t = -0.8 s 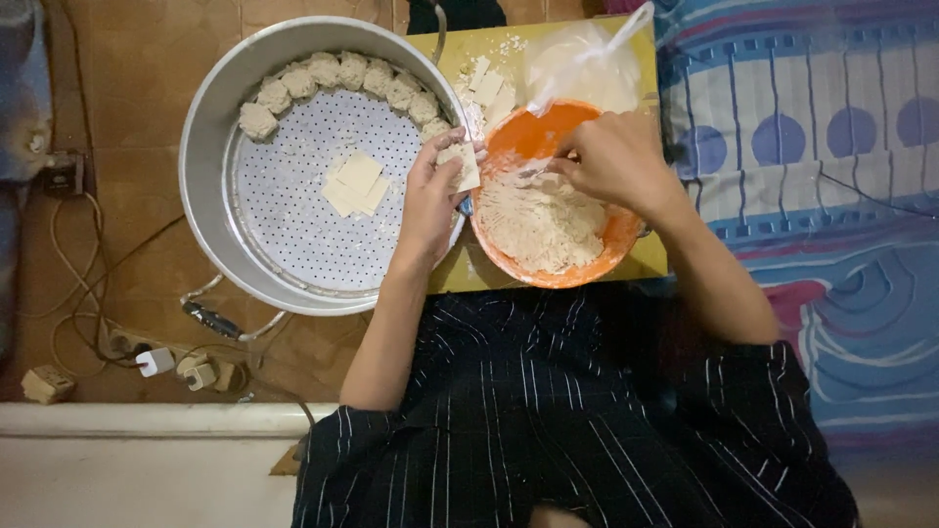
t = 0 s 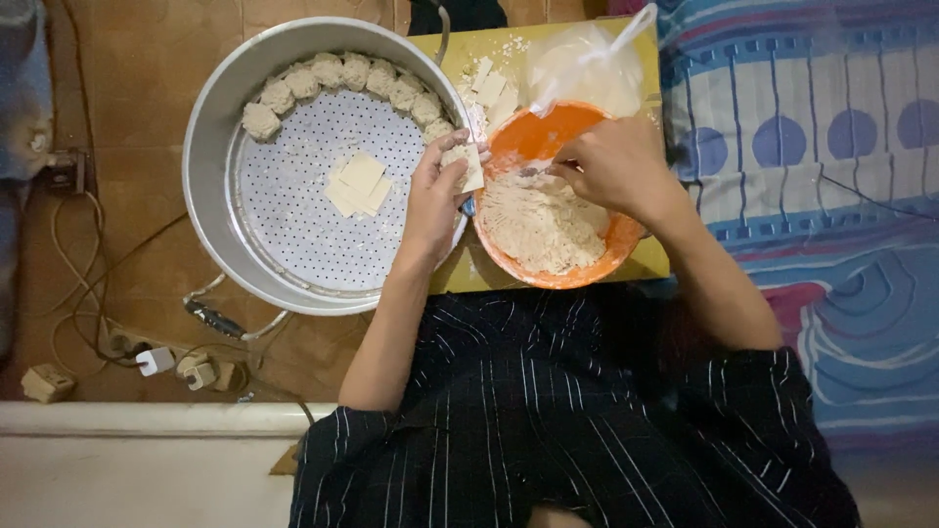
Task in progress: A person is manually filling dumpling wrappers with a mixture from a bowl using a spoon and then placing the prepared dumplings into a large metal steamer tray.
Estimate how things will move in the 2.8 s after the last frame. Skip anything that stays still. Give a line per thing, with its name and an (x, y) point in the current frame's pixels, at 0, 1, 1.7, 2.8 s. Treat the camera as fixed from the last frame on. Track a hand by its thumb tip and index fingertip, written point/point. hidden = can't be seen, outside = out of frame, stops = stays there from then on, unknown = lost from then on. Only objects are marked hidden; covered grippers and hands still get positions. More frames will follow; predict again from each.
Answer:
metal spoon: (538, 170) (542, 153) (522, 191) (534, 170)
left hand: (463, 165)/(467, 134) (451, 158)/(463, 135) (453, 154)/(466, 130) (438, 150)/(457, 124)
right hand: (561, 172)/(559, 165) (573, 159)/(572, 147) (551, 187)/(549, 184) (567, 178)/(565, 169)

